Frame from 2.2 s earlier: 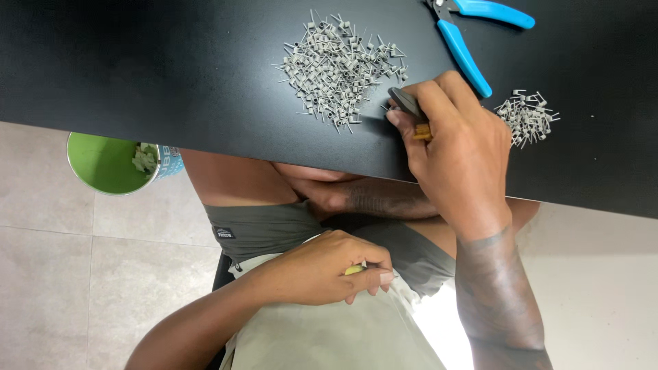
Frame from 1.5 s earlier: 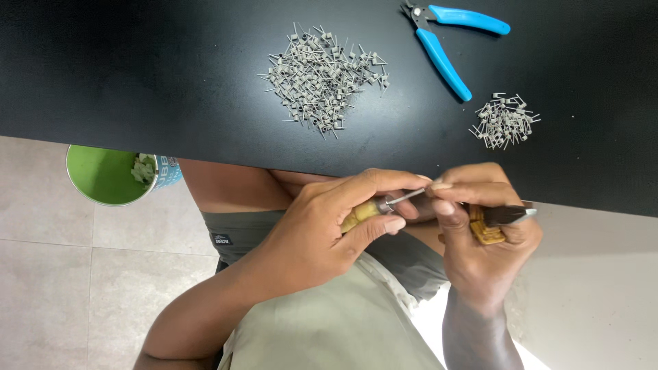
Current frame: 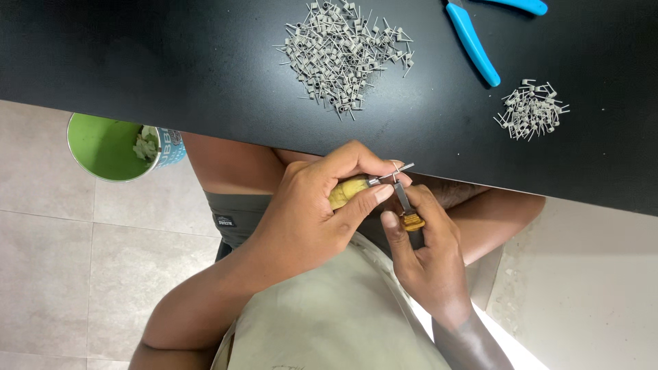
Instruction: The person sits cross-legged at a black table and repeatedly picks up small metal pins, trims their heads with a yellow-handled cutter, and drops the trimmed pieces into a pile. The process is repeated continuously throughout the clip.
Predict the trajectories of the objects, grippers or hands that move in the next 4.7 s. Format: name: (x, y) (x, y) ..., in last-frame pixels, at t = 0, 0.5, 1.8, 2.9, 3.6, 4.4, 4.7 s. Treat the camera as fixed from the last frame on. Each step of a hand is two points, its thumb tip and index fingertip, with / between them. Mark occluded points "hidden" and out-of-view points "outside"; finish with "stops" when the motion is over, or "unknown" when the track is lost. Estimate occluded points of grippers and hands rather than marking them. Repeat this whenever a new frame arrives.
yellow-handled metal rod tool: (363, 184) (362, 179) (357, 196) (380, 310) (401, 182) (370, 193) (386, 203)
yellow and black pliers: (410, 218) (411, 219) (422, 227) (438, 278) (457, 227) (431, 226) (438, 226)
small wire coil pin: (396, 172) (392, 169) (397, 188) (387, 310) (394, 245) (401, 185) (402, 193)
left hand: (386, 186)/(389, 180) (380, 180)/(382, 167) (393, 178)/(377, 205) (392, 298)/(361, 333) (396, 182)/(412, 193) (396, 183)/(389, 210) (398, 177)/(390, 223)
right hand: (388, 214)/(388, 183) (387, 214)/(385, 191) (396, 218)/(393, 198) (434, 260)/(409, 253) (425, 219)/(422, 196) (407, 211)/(404, 195) (412, 216)/(410, 197)

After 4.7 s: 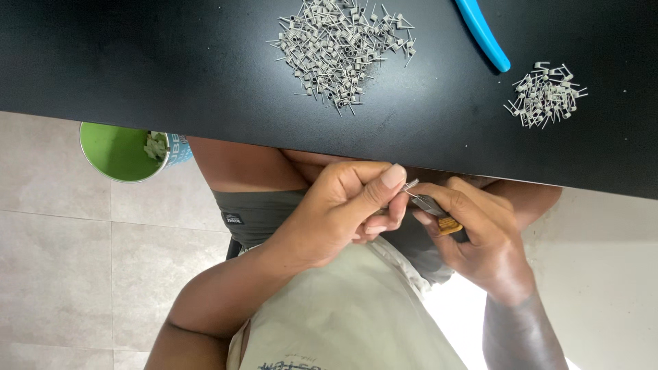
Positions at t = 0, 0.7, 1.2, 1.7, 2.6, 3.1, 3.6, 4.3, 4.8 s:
yellow-handled metal rod tool: (389, 199) (389, 199) (394, 183) (384, 205) (361, 227) (365, 229) (366, 233) (367, 234) (363, 240)
yellow and black pliers: (445, 221) (446, 217) (449, 211) (443, 232) (427, 224) (428, 227) (425, 228) (428, 232) (408, 254)
small wire coil pin: (406, 188) (400, 180) (398, 175) (388, 205) (363, 225) (366, 229) (365, 233) stops
left hand: (399, 173)/(393, 221) (391, 170)/(386, 186) (391, 186)/(393, 175) (374, 203)/(376, 197) (351, 217)/(361, 222) (353, 220)/(364, 225) (356, 225)/(365, 226) (356, 221)/(365, 227) (354, 232)/(354, 234)
right hand: (418, 210)/(416, 191) (426, 200)/(415, 186) (449, 194)/(417, 178) (462, 191)/(422, 178) (430, 203)/(392, 178) (430, 196)/(395, 181) (408, 214)/(388, 181) (409, 213)/(398, 187) (418, 231)/(391, 201)

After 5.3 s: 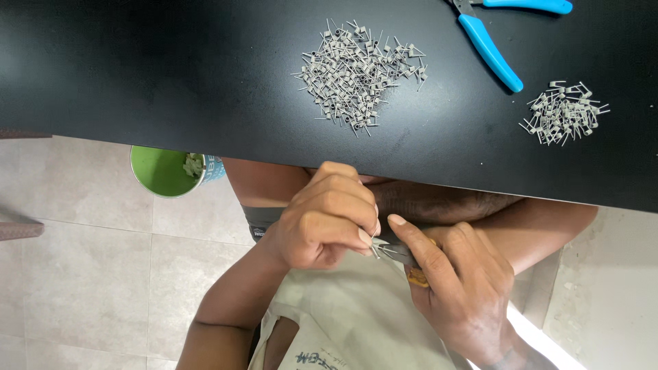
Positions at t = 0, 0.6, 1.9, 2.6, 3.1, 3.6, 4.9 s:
yellow-handled metal rod tool: (373, 251) (353, 288) (374, 198) (390, 195) (383, 201) (401, 202) (396, 270)
yellow and black pliers: (418, 269) (415, 277) (420, 230) (421, 235) (417, 240) (491, 234) (453, 89)
small wire coil pin: (375, 248) (354, 285) (410, 186) (409, 192) (400, 200) (407, 204) hidden
left hand: (364, 239)/(364, 241) (344, 273)/(352, 273) (408, 175)/(391, 193) (403, 185)/(385, 199) (397, 192)/(376, 204) (410, 192)/(389, 209) (421, 275)/(411, 290)
right hand: (422, 242)/(397, 217) (419, 258)/(391, 242) (398, 234)/(401, 203) (399, 232)/(401, 208) (394, 239)/(398, 212) (460, 234)/(463, 193) (436, 69)/(465, 84)

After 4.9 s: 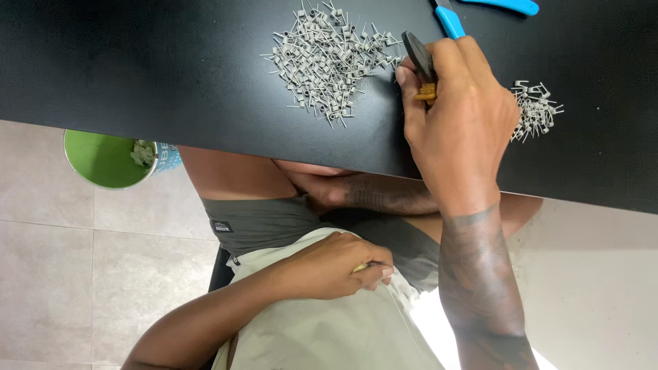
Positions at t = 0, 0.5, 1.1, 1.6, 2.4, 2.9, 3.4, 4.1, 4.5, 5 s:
yellow-handled metal rod tool: (365, 266) (361, 211) (384, 226) (341, 201) (335, 195) (346, 201) (335, 208) (345, 281) (352, 328) (361, 256)
yellow and black pliers: (426, 86) (489, 219) (487, 235) (406, 231) (393, 228) (403, 231) (403, 231) (440, 301) (415, 285) (471, 222)
small wire coil pin: (397, 71) (443, 200) (433, 217) (371, 186) (368, 182) (372, 192) (376, 194) (369, 268) (363, 322) (368, 250)
left hand: (389, 271)/(380, 285) (382, 220)/(397, 199) (408, 242)/(431, 206) (361, 204)/(365, 194) (350, 193)/(356, 183) (357, 204)/(367, 193) (365, 195)/(351, 211) (360, 315)/(364, 345) (364, 313)/(349, 354) (349, 194)/(368, 210)
right hand: (409, 64)/(437, 82) (432, 200)/(438, 193) (423, 223)/(451, 221) (382, 230)/(385, 197) (369, 225)/(367, 202) (378, 227)/(370, 209) (377, 229)/(375, 213) (420, 289)/(392, 274) (406, 259)/(381, 259) (433, 214)/(429, 197)

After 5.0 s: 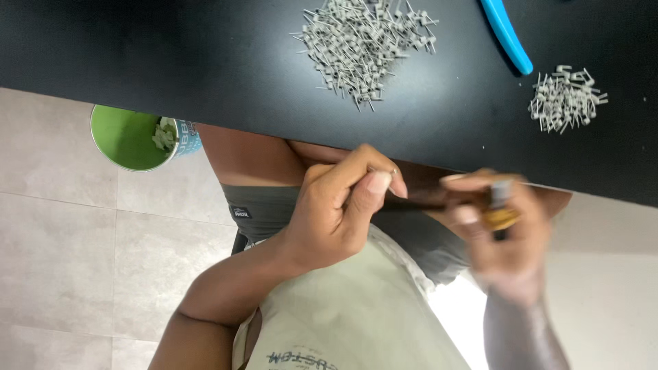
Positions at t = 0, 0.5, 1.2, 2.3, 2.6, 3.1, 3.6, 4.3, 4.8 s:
yellow-handled metal rod tool: (386, 241) (398, 169) (390, 174) (386, 196) (390, 183) (395, 184) (362, 210) (358, 234) (362, 236)
yellow and black pliers: (500, 214) (425, 216) (435, 213) (448, 215) (449, 209) (452, 219) (421, 241) (420, 228) (418, 233)
small wire coil pin: (392, 236) (399, 171) (400, 171) (402, 176) (398, 170) (399, 184) (366, 208) (360, 232) (363, 235)
left hand: (378, 176)/(394, 195) (389, 172)/(393, 188) (390, 165)/(386, 200) (383, 171)/(396, 179) (385, 184)/(392, 171) (381, 185)/(382, 181) (346, 208)/(357, 202) (345, 226)/(356, 228) (348, 226)/(359, 229)
right hand: (459, 204)/(455, 187) (401, 206)/(400, 179) (410, 201)/(410, 183) (428, 202)/(418, 184) (435, 191)/(422, 181) (457, 186)/(426, 173) (425, 224)/(404, 181) (415, 198)/(388, 183) (416, 213)/(386, 183)

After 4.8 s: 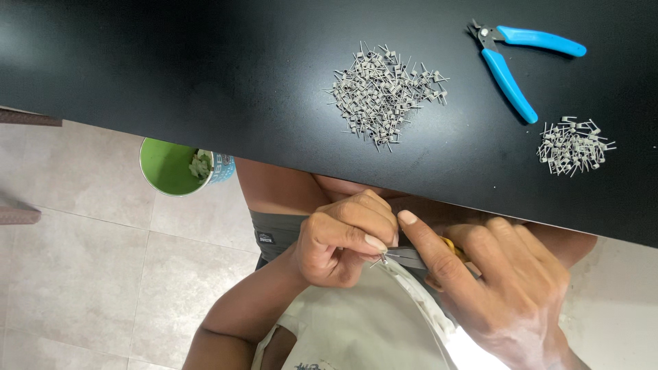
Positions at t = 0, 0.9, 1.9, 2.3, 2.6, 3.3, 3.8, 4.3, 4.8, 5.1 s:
yellow-handled metal rod tool: (382, 257) (384, 269) (374, 265) (365, 286) (367, 305) (405, 195) (410, 211) (406, 214) (407, 215) (404, 222)
yellow and black pliers: (434, 257) (453, 280) (421, 286) (423, 282) (426, 292) (440, 267) (430, 255) (425, 253) (425, 258) (426, 263)
small wire coil pin: (383, 256) (383, 266) (375, 264) (365, 283) (369, 301) (413, 200) (423, 211) (419, 213) (418, 216) (413, 225)
left hand: (371, 247)/(380, 250) (379, 259)/(379, 259) (367, 250)/(364, 252) (355, 274)/(362, 270) (366, 287)/(366, 287) (421, 186)/(400, 207) (422, 199)/(407, 217) (419, 203)/(402, 217) (417, 210)/(401, 219) (414, 216)/(395, 225)
right hand: (432, 239)/(405, 210) (441, 262)/(433, 224) (440, 259)/(398, 236) (418, 280)/(399, 245) (427, 265)/(404, 255) (416, 267)/(415, 236) (407, 256)/(410, 229) (405, 253)/(404, 226) (404, 253)/(405, 235) (403, 260)/(404, 244)

